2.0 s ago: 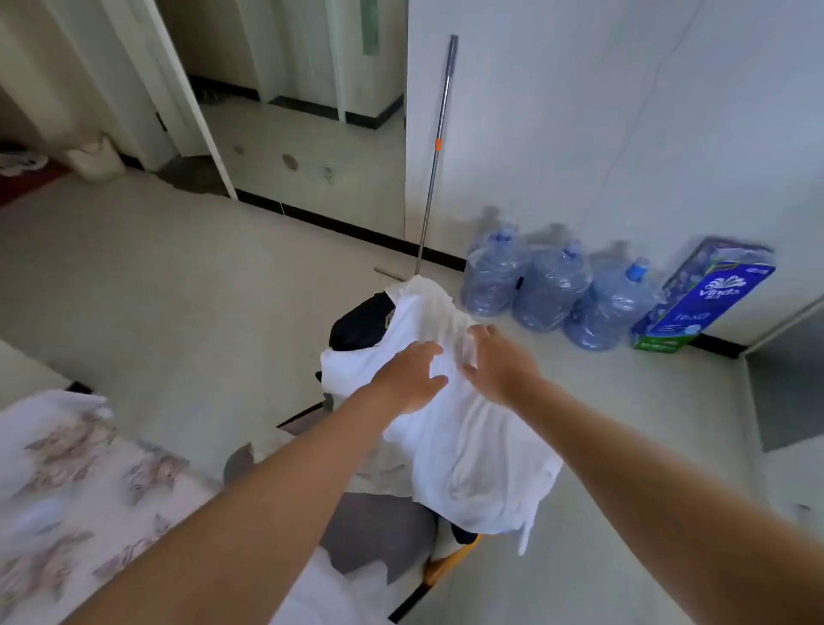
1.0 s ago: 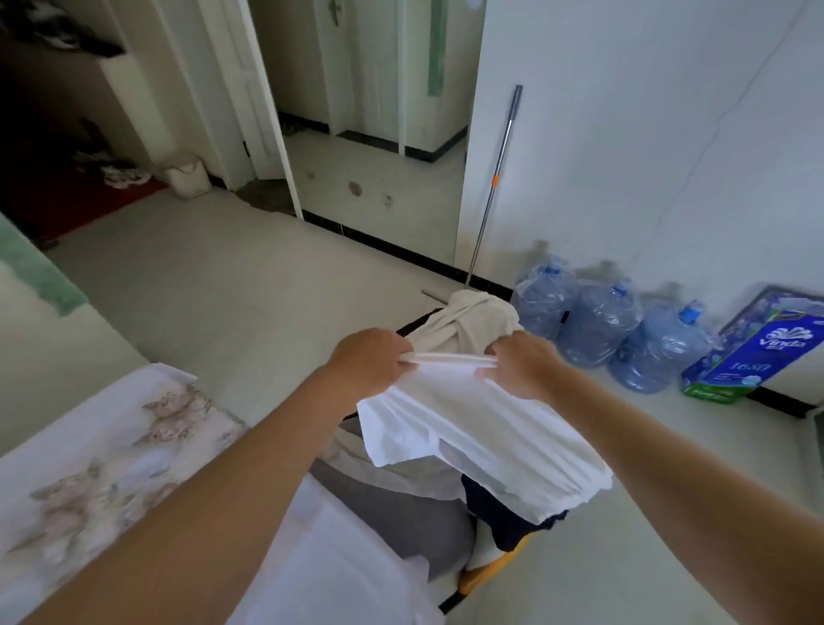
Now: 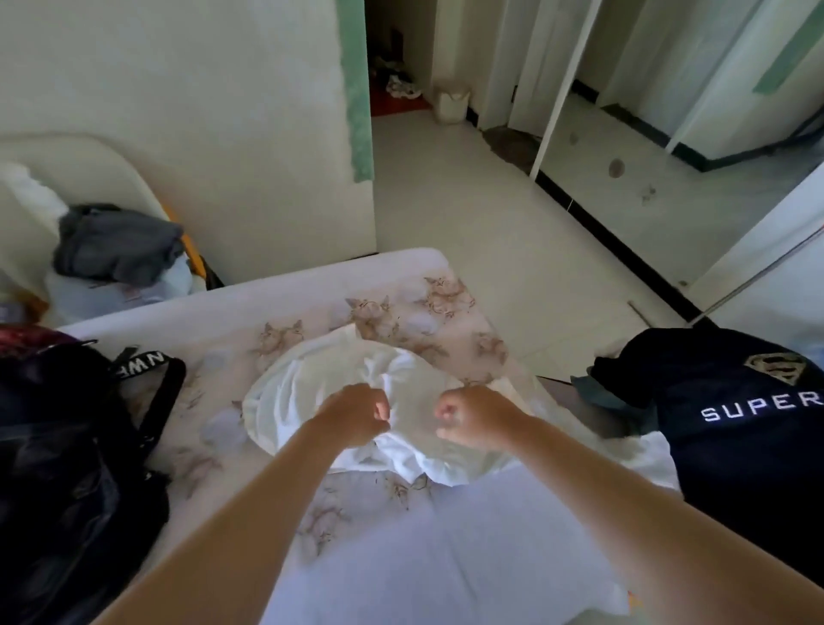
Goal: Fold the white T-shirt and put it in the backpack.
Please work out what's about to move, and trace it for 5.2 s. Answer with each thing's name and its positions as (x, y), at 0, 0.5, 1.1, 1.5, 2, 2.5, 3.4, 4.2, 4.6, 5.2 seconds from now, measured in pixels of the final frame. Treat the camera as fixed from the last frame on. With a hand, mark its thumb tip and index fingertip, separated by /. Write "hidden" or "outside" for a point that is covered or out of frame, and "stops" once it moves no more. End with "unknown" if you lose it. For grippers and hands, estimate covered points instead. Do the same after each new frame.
white T-shirt: (393, 406) (389, 394) (369, 401) (371, 408) (236, 440) (208, 449) (261, 431) (304, 403) (309, 396) (317, 391)
left hand: (388, 425)/(389, 419) (305, 390)/(322, 380) (290, 423)/(301, 404) (235, 328)/(247, 333) (86, 280)/(93, 295) outside (130, 304)/(154, 313) (340, 382)/(330, 346) (347, 385)/(331, 342) (371, 391)/(355, 347)
right hand: (441, 434)/(437, 417) (454, 343)/(454, 349) (414, 380)/(418, 372) (398, 346)/(395, 365) (374, 280)/(369, 297) (335, 225)/(405, 209) (356, 284)/(366, 294) (384, 361)/(388, 368) (387, 339)/(408, 335) (405, 343)/(391, 316)

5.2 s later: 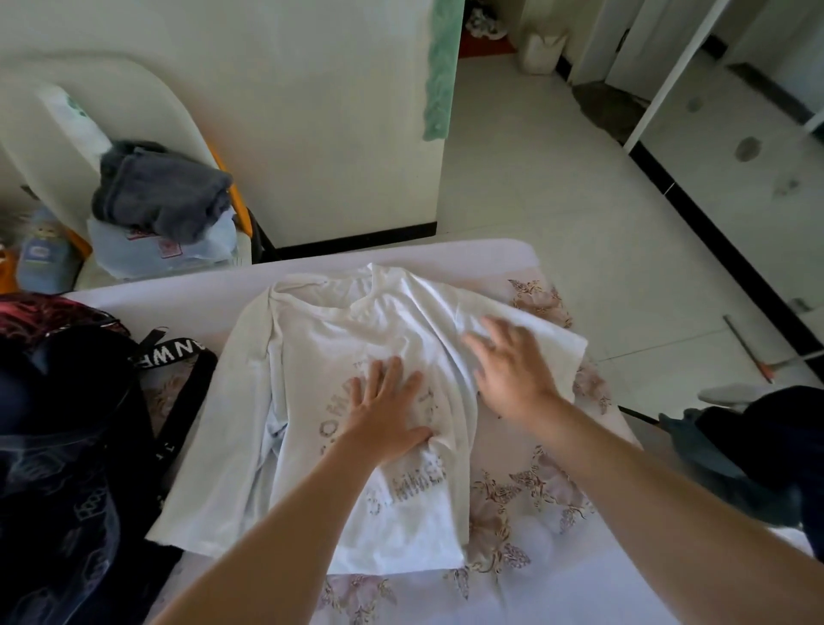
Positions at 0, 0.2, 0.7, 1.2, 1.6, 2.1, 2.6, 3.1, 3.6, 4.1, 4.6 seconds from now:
white T-shirt: (367, 419) (368, 417) (364, 414) (367, 396) (372, 386) (355, 494) (372, 528) (378, 542) (371, 580) (374, 600) (389, 500)
left hand: (434, 429)/(418, 366) (407, 433)/(399, 378) (322, 530)/(348, 489) (375, 468)/(378, 444) (343, 439)/(368, 419) outside/(265, 621) outside outside outside outside (476, 459)/(467, 411)
right hand: (484, 373)/(470, 335) (455, 415)/(445, 373) (427, 498)/(411, 484) (421, 449)/(411, 428) (419, 434)/(408, 420) (475, 528)/(483, 560) outside/(449, 615) outside outside outside (525, 439)/(504, 403)

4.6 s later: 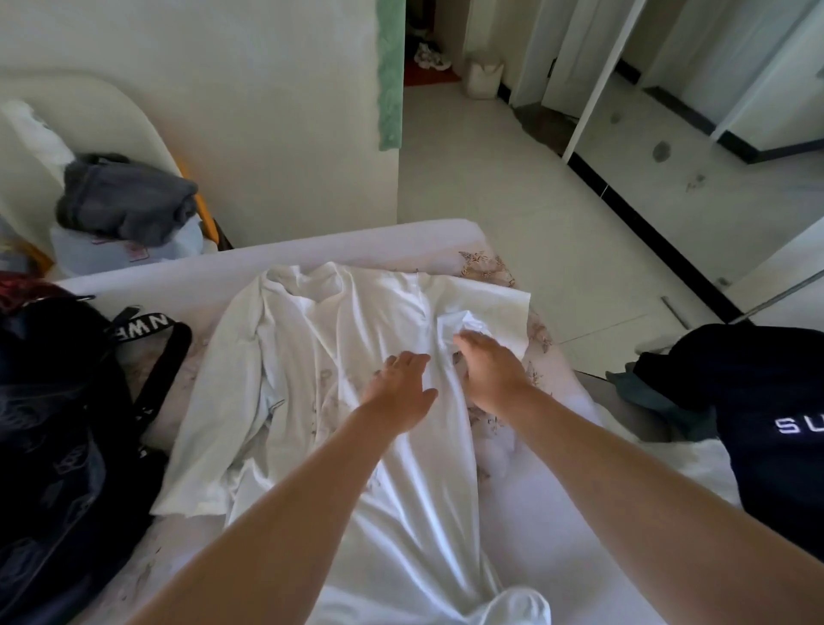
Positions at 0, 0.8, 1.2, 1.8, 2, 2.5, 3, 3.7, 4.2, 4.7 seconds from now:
white T-shirt: (360, 432) (384, 384) (380, 376) (353, 391) (358, 389) (358, 381) (355, 378) (343, 440) (334, 447) (345, 474)
left hand: (435, 386)/(425, 350) (348, 306)/(344, 287) (309, 281)/(312, 265) (179, 299)/(180, 298) (162, 310)/(172, 289) (285, 284)/(305, 266) (272, 306)/(284, 297) (238, 485)/(233, 436) outside/(341, 607) (303, 594)/(308, 589)
right hand: (476, 365)/(457, 340) (413, 312)/(393, 288) (398, 298)/(392, 270) (302, 336)/(301, 298) (303, 318)/(299, 293) (392, 289)/(385, 283) (353, 319)/(341, 299) (366, 443)/(383, 403) outside/(426, 565) (465, 500)/(465, 505)

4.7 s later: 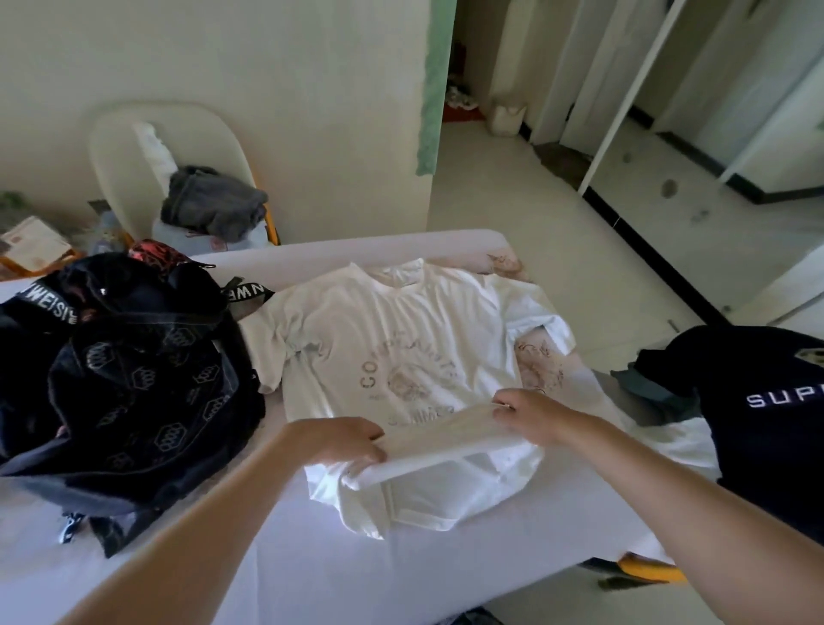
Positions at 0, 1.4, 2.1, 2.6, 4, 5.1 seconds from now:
white T-shirt: (409, 387) (407, 337) (406, 338) (410, 312) (424, 325) (420, 372)
left hand: (381, 458)/(382, 459) (362, 365)/(372, 358) (378, 340)/(378, 328) (351, 265)/(352, 260) (409, 377)/(416, 370) (304, 380)/(319, 359)
right hand: (494, 412)/(494, 418) (459, 344)/(443, 341) (471, 318)/(465, 303) (469, 263)/(473, 255) (511, 366)/(509, 361) (405, 365)/(395, 367)

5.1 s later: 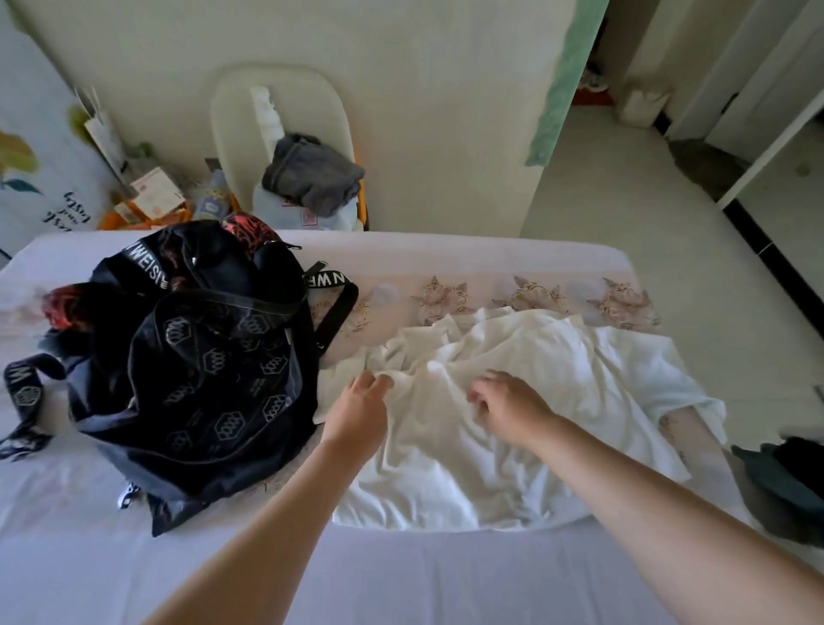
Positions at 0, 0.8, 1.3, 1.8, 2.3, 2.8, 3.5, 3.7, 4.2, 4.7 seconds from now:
white T-shirt: (502, 419) (498, 411) (501, 404) (506, 396) (504, 399) (499, 392) (495, 408) (485, 454) (493, 453) (513, 452)
left hand: (370, 399)/(389, 377) (394, 365)/(388, 350) (441, 342)/(443, 321) (403, 275)/(391, 278) (393, 328)/(391, 332) (399, 354)/(411, 342) (368, 469)/(371, 464) (398, 532)/(367, 529) (557, 485)/(569, 443) (535, 377)/(547, 354)
right hand: (484, 405)/(473, 404) (513, 350)/(495, 337) (523, 323)/(506, 320) (539, 314)/(526, 302) (525, 332)/(528, 335) (505, 361)/(497, 339) (512, 490)/(486, 471) (515, 513)/(503, 523) (657, 490)/(669, 509) (639, 415)/(627, 421)

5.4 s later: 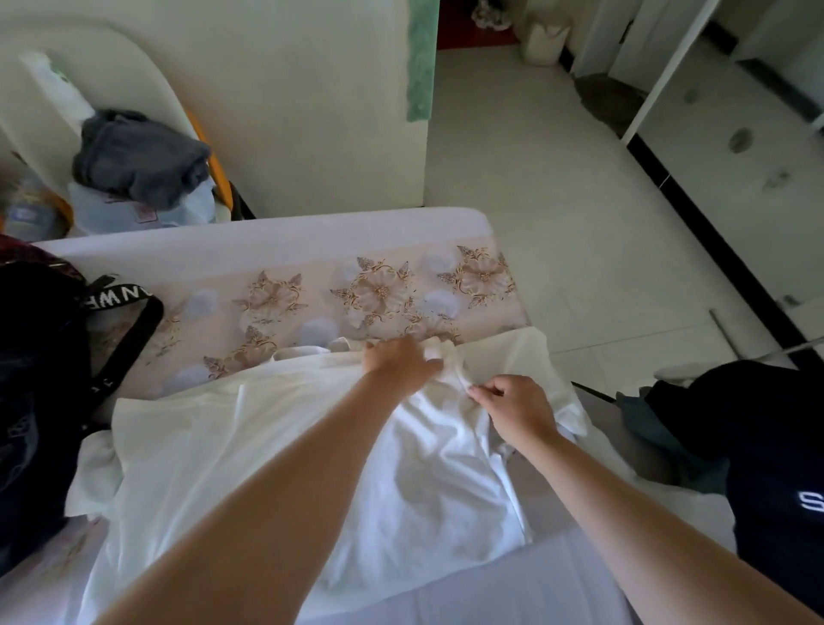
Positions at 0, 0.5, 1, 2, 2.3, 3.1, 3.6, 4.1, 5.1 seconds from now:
white T-shirt: (328, 470) (324, 466) (338, 462) (313, 478) (313, 477) (267, 491) (266, 488) (270, 488) (344, 466)
left hand: (434, 358)/(419, 365) (467, 383)/(473, 355) (508, 354)/(511, 337) (425, 418)/(437, 401) (472, 391)/(512, 381) (258, 437)/(303, 421) (333, 415)/(347, 375) (330, 473)/(316, 419) (162, 460)/(163, 430)
right hand: (469, 386)/(488, 413) (528, 401)/(534, 378) (575, 401)/(582, 408) (475, 422)/(463, 424) (477, 424)/(488, 407) (356, 450)/(341, 450) (331, 524)/(344, 431) (339, 496)/(344, 421) (225, 440)/(190, 423)

